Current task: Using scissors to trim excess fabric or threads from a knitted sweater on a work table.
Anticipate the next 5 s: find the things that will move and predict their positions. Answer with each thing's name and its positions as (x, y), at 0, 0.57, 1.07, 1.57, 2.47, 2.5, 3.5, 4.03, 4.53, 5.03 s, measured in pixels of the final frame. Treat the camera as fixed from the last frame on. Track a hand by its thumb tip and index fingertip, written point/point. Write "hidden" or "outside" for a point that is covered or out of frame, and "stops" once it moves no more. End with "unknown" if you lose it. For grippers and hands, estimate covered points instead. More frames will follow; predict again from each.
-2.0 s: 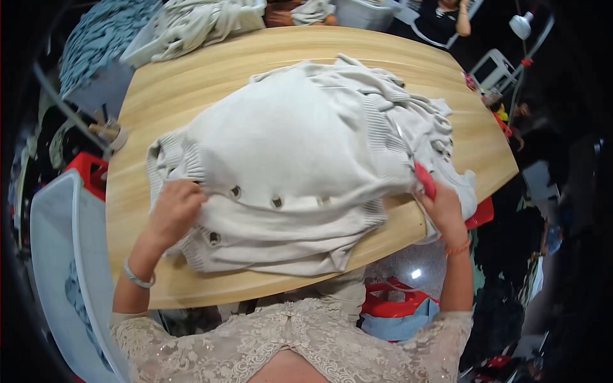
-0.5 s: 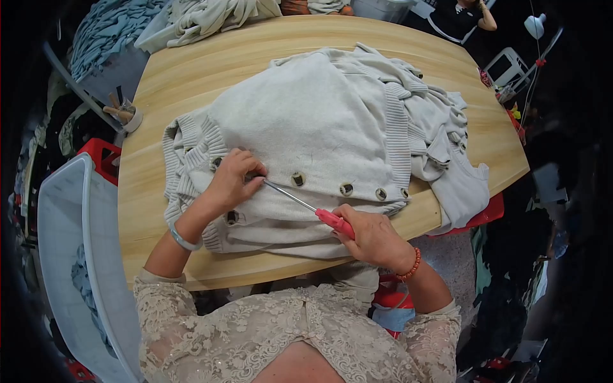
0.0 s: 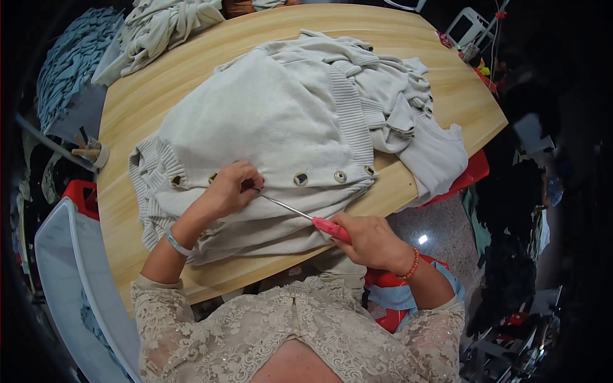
red-handled tool with metal shaft: (319, 222) (351, 230) (384, 228) (402, 226) (439, 121) (437, 119) (436, 124) (458, 109) hidden (386, 76)
cream buttoned cardigan: (431, 153) (431, 153) (431, 153) (431, 153) (431, 153) (431, 153) (426, 152) (429, 143) (503, 63) (310, 125)
left hand: (258, 193)/(257, 185) (294, 197)/(299, 188) (332, 190)/(335, 182) (361, 184)/(361, 174) (365, 183)/(365, 176) (366, 181)/(365, 175) (367, 181)/(365, 174) (370, 176)/(373, 166) (387, 140)/(382, 119) (262, 196)/(265, 186)
right hand: (338, 240)/(338, 223) (365, 249)/(370, 235) (390, 248)/(396, 236) (403, 245)/(410, 235) (428, 138)/(440, 134) (427, 138)/(439, 135) (428, 141)/(439, 140) (450, 122)/(458, 124) outside (386, 114)/(389, 107)

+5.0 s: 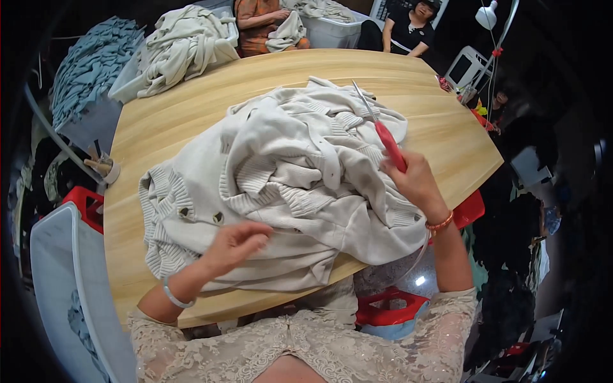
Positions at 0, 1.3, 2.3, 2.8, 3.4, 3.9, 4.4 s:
red-handled tool with metal shaft: (382, 131) (351, 172) (407, 184) (373, 187) (398, 231) (288, 244) (396, 245)
cream buttoned cardigan: (311, 177) (321, 177) (261, 208) (264, 201) (264, 195) stops
left hand: (265, 237)/(268, 228) (282, 208)/(304, 188) (112, 195)/(120, 204) (161, 200)/(158, 192) (343, 248)/(348, 220) stops
right hand: (380, 168)/(383, 160) (355, 202)/(362, 187) (394, 224)/(384, 209) (373, 207)/(383, 205) (406, 246)/(407, 229) (317, 252)/(311, 236) (405, 265)/(405, 247)

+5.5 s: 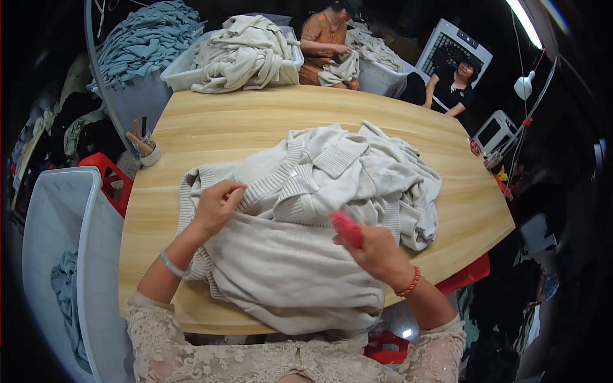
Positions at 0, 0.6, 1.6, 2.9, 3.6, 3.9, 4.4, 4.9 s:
red-handled tool with metal shaft: (343, 224) (384, 161) (444, 202) (400, 162) (461, 158) (421, 252) (325, 293) (339, 295)
cream buttoned cardigan: (292, 220) (296, 216) (319, 229) (314, 222) (315, 194) (305, 224) stops
left hand: (240, 191)/(244, 189) (302, 112)/(302, 94) (271, 169)/(290, 155) (279, 234)/(283, 220) (210, 156)/(212, 148) (236, 259)/(239, 247) (240, 253)/(240, 245) (285, 260)/(286, 247)
right hand: (339, 239)/(349, 237) (376, 188)/(377, 188) (432, 225)/(435, 220) (401, 188)/(403, 177) (448, 170)/(454, 150) (425, 272)/(434, 265) (340, 307)/(340, 294) (352, 309)/(352, 296)

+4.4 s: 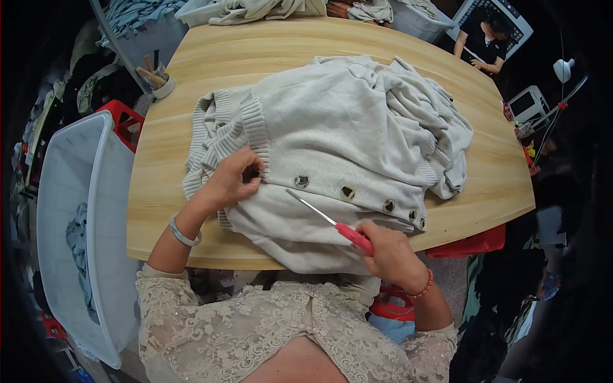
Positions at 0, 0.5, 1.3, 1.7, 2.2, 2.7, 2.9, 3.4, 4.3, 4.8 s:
red-handled tool with metal shaft: (345, 230) (359, 234) (369, 256) (405, 265) (419, 270) (420, 278) (420, 280) (469, 152) (505, 214) (506, 171)
cream buttoned cardigan: (326, 148) (337, 152) (396, 169) (421, 174) (446, 195) (430, 181) (427, 171) (465, 160) stops
cream buttoned cardigan: (441, 124) (441, 124) (441, 124) (441, 124) (441, 124) (441, 124) (441, 124) (447, 141) (484, 182) (457, 186)
left hand: (257, 180)/(257, 170) (305, 189)/(308, 173) (333, 203)/(339, 197) (369, 207)/(381, 198) (400, 217)/(411, 210) (407, 226)/(412, 219) (403, 230)/(408, 228) (390, 157)/(395, 135) (395, 155)/(404, 133) (436, 158)/(438, 158)
right hand: (359, 248)/(361, 233) (371, 252)/(373, 237) (379, 275)/(383, 260) (406, 282)/(412, 272) (415, 285)/(422, 276) (418, 293)/(424, 287) (418, 296)/(425, 290) (459, 167)/(466, 171) (494, 219)/(493, 224) (488, 191)/(493, 180)

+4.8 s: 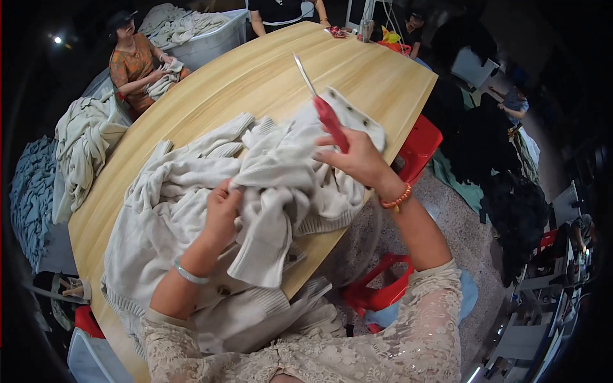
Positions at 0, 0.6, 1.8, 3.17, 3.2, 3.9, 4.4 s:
red-handled tool with metal shaft: (324, 109) (350, 168) outside (203, 205) (208, 206) (300, 231) (302, 206)
cream buttoned cardigan: (297, 177) (287, 164) (233, 97) (166, 273) (165, 277) (179, 277) (190, 266)
small cream knitted piece: hidden hidden (353, 210) (328, 96) stops
left hand: (242, 186)/(248, 180) (212, 113)/(197, 90) (53, 135)/(83, 89) (114, 326)/(112, 323) (114, 329)/(112, 326) (120, 340)/(119, 334) (110, 300)/(108, 295)
right hand: (317, 156)/(322, 133) (352, 198)/(360, 183) (198, 28)/(210, 12) (219, 235)/(222, 230) (220, 239)/(223, 233) (320, 260)/(312, 247) (319, 221)/(325, 216)

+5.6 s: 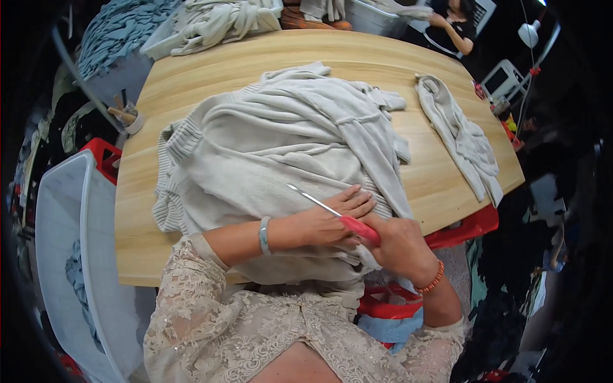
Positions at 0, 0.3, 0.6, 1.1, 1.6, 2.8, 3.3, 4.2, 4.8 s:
red-handled tool with metal shaft: (350, 222) (371, 237) (293, 202) (357, 156) (406, 171) (450, 160) (383, 166) (393, 131) (403, 122)
cream buttoned cardigan: (287, 172) (287, 172) (287, 172) (287, 172) (305, 153) (314, 161) (311, 163) (305, 139) (330, 131)
left hand: (356, 242)/(373, 214) (278, 197)/(273, 158) (216, 164)/(223, 143) (227, 84)/(223, 86) (277, 87)/(266, 87) (286, 194)/(302, 193) (249, 180)/(261, 165) (215, 51)/(220, 41) (189, 24)/(191, 15)
right hand: (363, 237)/(368, 229) (378, 252)/(384, 244) (308, 216)/(318, 207) (351, 172)/(364, 178) (399, 183)/(407, 193) (436, 169)/(429, 176) (362, 197)/(384, 181) (388, 153)/(399, 147) (406, 146)/(408, 136)

